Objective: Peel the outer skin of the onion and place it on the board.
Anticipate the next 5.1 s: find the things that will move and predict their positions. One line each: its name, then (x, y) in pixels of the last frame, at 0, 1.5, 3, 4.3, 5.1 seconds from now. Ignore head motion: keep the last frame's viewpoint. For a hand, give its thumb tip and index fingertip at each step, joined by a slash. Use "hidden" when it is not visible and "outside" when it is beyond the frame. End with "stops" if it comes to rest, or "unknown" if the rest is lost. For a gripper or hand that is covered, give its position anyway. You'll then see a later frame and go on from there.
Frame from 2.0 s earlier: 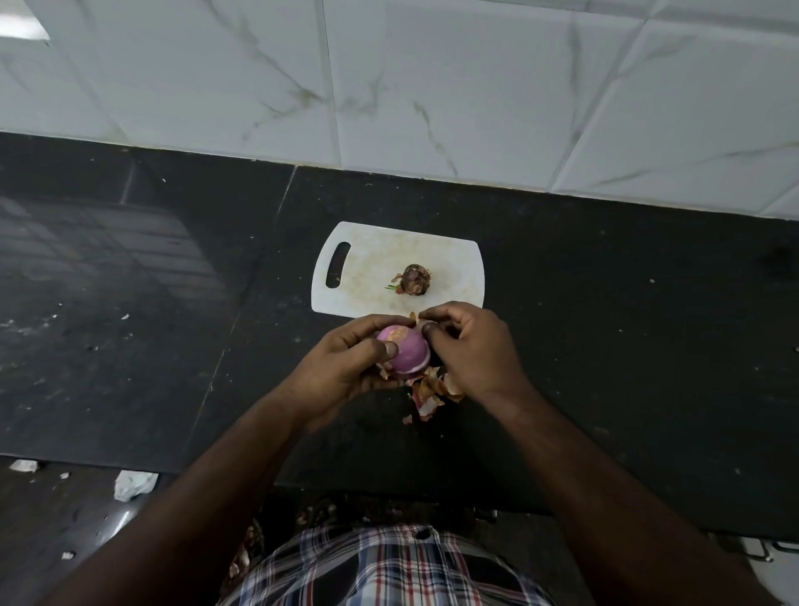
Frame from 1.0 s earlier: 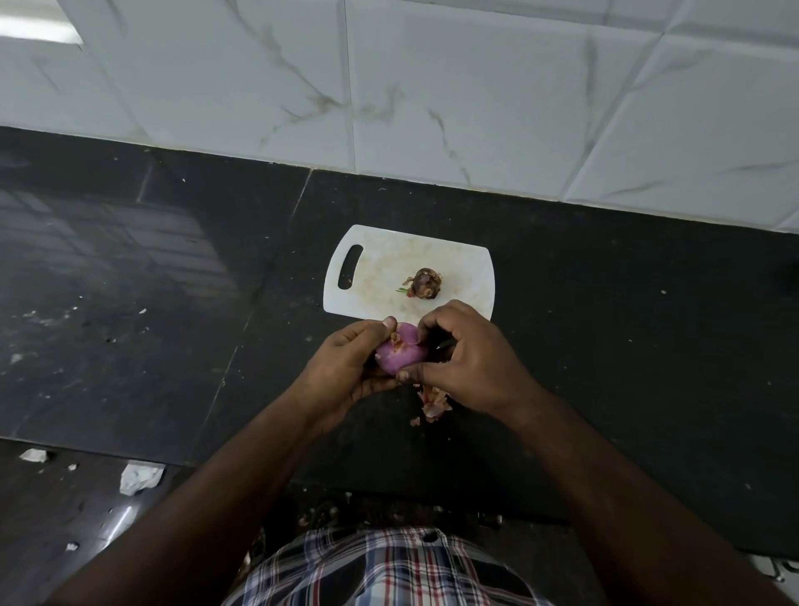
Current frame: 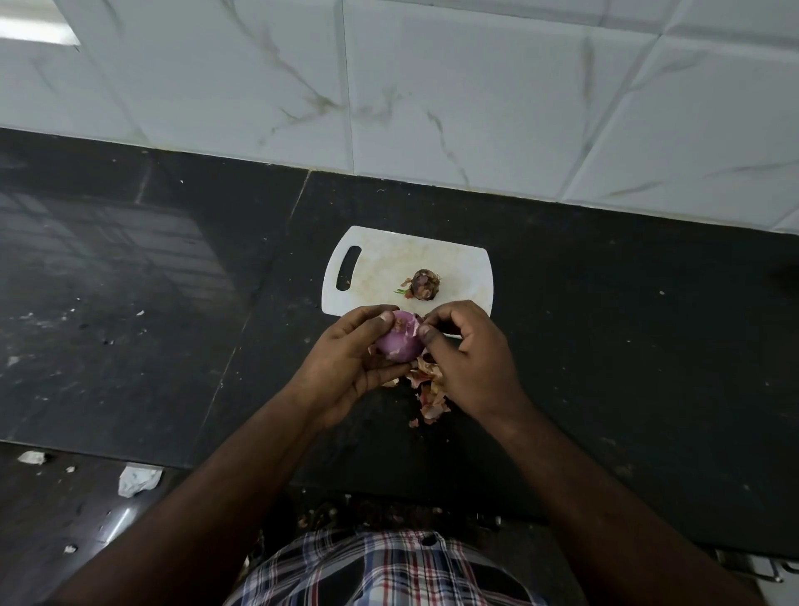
left hand: (390, 318)/(403, 313) (410, 363)/(410, 321) (410, 366)/(416, 323) (381, 308)/(399, 314) (376, 313)/(402, 320)
right hand: (425, 326)/(426, 324) (412, 347)/(419, 308) (440, 330)/(434, 318) (411, 347)/(424, 335) (400, 351)/(408, 302)

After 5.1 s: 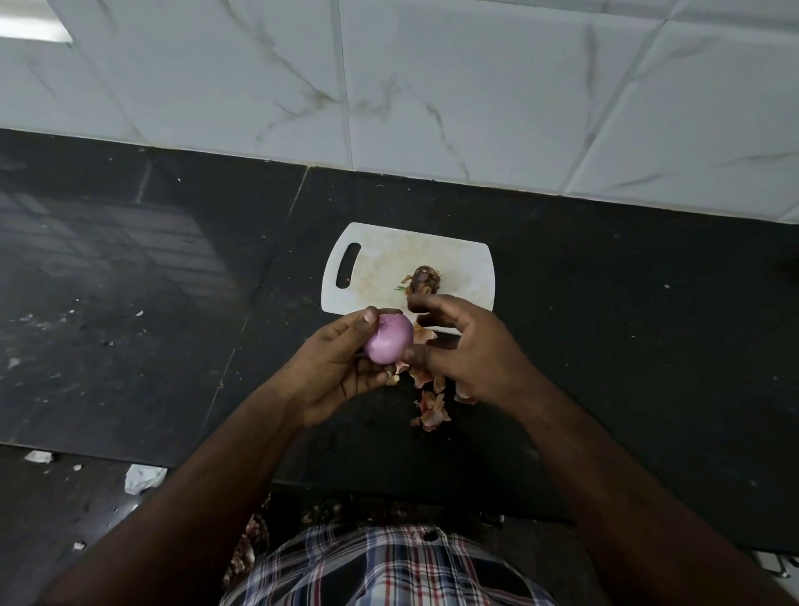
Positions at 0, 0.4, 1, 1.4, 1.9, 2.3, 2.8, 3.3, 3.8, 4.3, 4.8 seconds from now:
purple onion: (388, 339) (386, 342) (402, 348) (405, 346) (400, 341) (400, 334) (403, 342) (394, 326) (399, 333) stops
left hand: (375, 312)/(402, 318) (376, 308)/(405, 321) (401, 307)/(420, 336) (398, 310)/(419, 333) (395, 305)/(410, 327) (397, 323)/(410, 312) (399, 324)/(417, 315) (388, 310)/(403, 303) (393, 340)/(403, 306) (405, 350)/(402, 303) (404, 361)/(407, 307)
right hand: (399, 351)/(408, 300) (390, 363)/(413, 343) (390, 372)/(422, 341) (391, 371)/(425, 339) (389, 361)/(416, 327) (389, 355)/(418, 298) (391, 370)/(418, 332) (395, 351)/(417, 320) (397, 350)/(412, 322) (435, 324)/(426, 308) (418, 334)/(418, 310)

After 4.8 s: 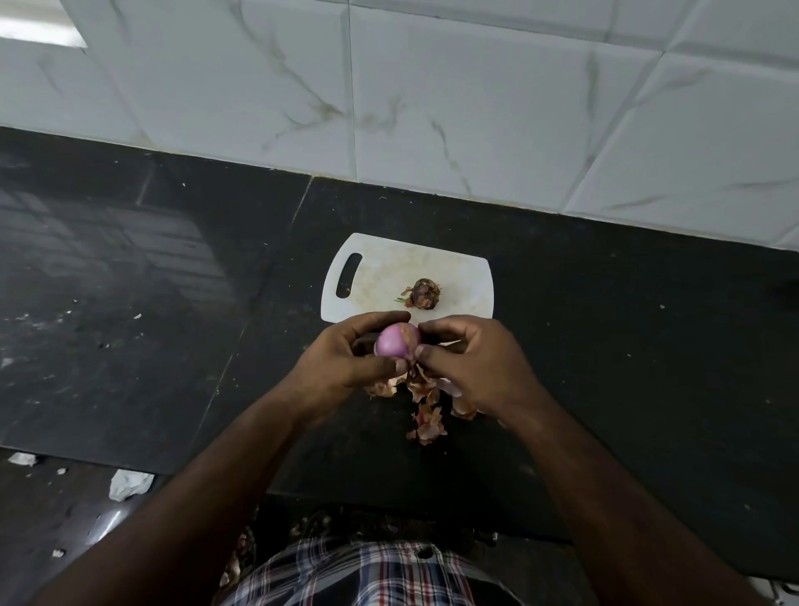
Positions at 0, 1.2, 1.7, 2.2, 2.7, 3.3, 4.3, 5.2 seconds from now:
left hand: (403, 373)/(408, 320) (397, 340)/(402, 313) (402, 341)/(408, 319) (412, 337)/(410, 311) (410, 335)/(411, 315) (407, 334)/(410, 314) (401, 345)/(411, 325) (402, 341)/(413, 316)
right hand: (418, 346)/(418, 322) (422, 346)/(415, 323) (404, 348)/(409, 305) (409, 348)/(413, 310) (428, 334)/(420, 304) (426, 332)/(431, 312) (424, 350)/(413, 317) (428, 356)/(419, 322)

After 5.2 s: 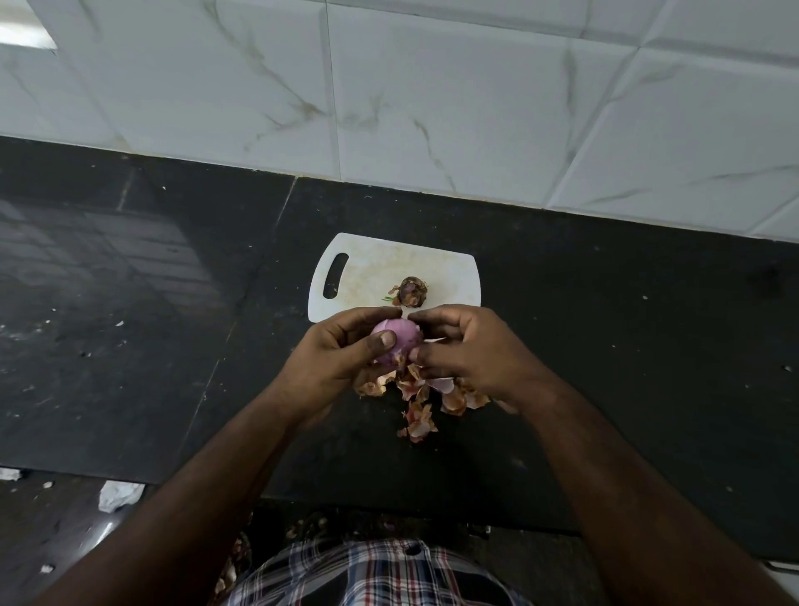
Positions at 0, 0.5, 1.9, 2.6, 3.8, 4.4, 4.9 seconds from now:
purple onion: (397, 342) (400, 340) (408, 340) (404, 335) (400, 347) (409, 354) (390, 343)
left hand: (388, 340)/(399, 315) (397, 342)/(404, 314) (403, 344)/(407, 314) (402, 331)/(401, 310) (394, 340)/(400, 316) (399, 343)/(409, 322) (403, 359)/(392, 318)
right hand: (415, 354)/(405, 320) (412, 354)/(400, 318) (423, 349)/(404, 313) (425, 342)/(419, 313) (411, 355)/(408, 318) (440, 337)/(422, 322) (424, 342)/(416, 329)

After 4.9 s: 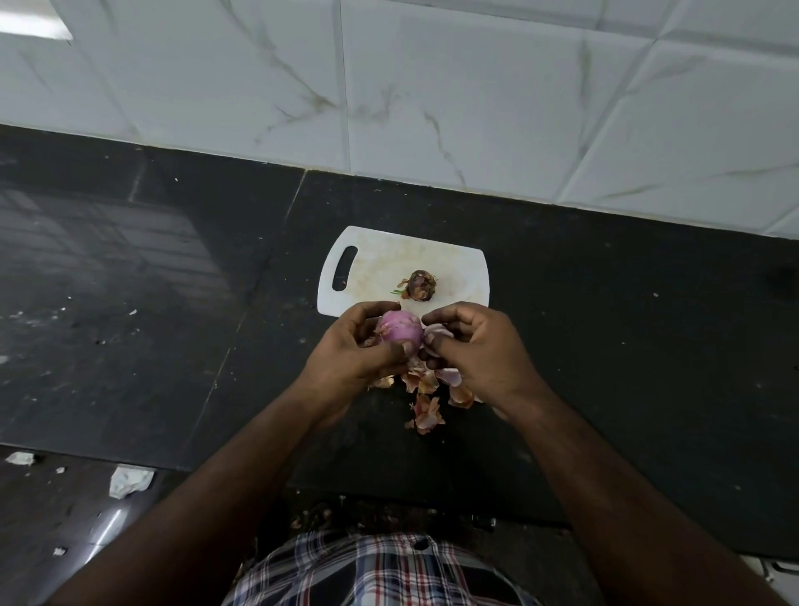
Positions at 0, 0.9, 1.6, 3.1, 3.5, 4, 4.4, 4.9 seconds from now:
purple onion: (399, 334) (402, 342) (403, 341) (402, 335) (414, 339) (410, 341) (411, 339) (437, 325)
left hand: (413, 350)/(401, 310) (413, 368)/(411, 313) (413, 369)/(408, 316) (404, 351)/(409, 306) (404, 360)/(416, 308) (406, 350)/(411, 308) (413, 362)/(407, 303) (437, 324)/(451, 301)
right hand: (434, 333)/(426, 320) (417, 342)/(406, 311) (430, 342)/(421, 322) (441, 331)/(433, 310) (426, 346)/(423, 307) (430, 339)/(420, 308) (443, 323)/(436, 304) (463, 233)/(432, 235)

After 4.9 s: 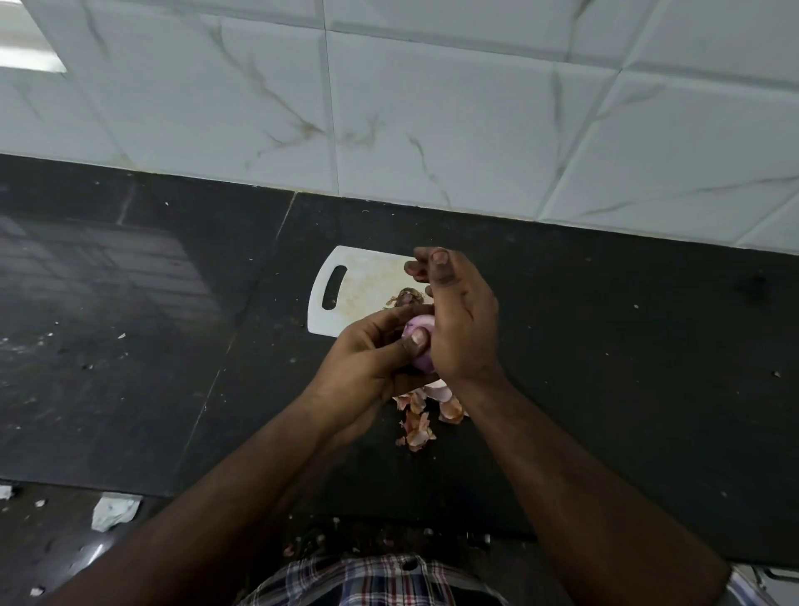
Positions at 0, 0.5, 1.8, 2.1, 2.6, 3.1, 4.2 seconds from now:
purple onion: (423, 341) (425, 329) (413, 350) (418, 363) (388, 337) (386, 330) (382, 327)
left hand: (423, 340)/(436, 318) (416, 319)/(435, 310) (452, 367)/(444, 304) (444, 395)/(448, 321) (414, 368)/(405, 310) (409, 367)/(392, 298) (401, 353)/(383, 299)
right hand: (445, 253)/(415, 255) (463, 233)/(432, 233) (433, 233)/(415, 265) (420, 245)/(412, 265) (400, 331)/(395, 314) (409, 331)/(406, 317) (422, 324)/(417, 317)

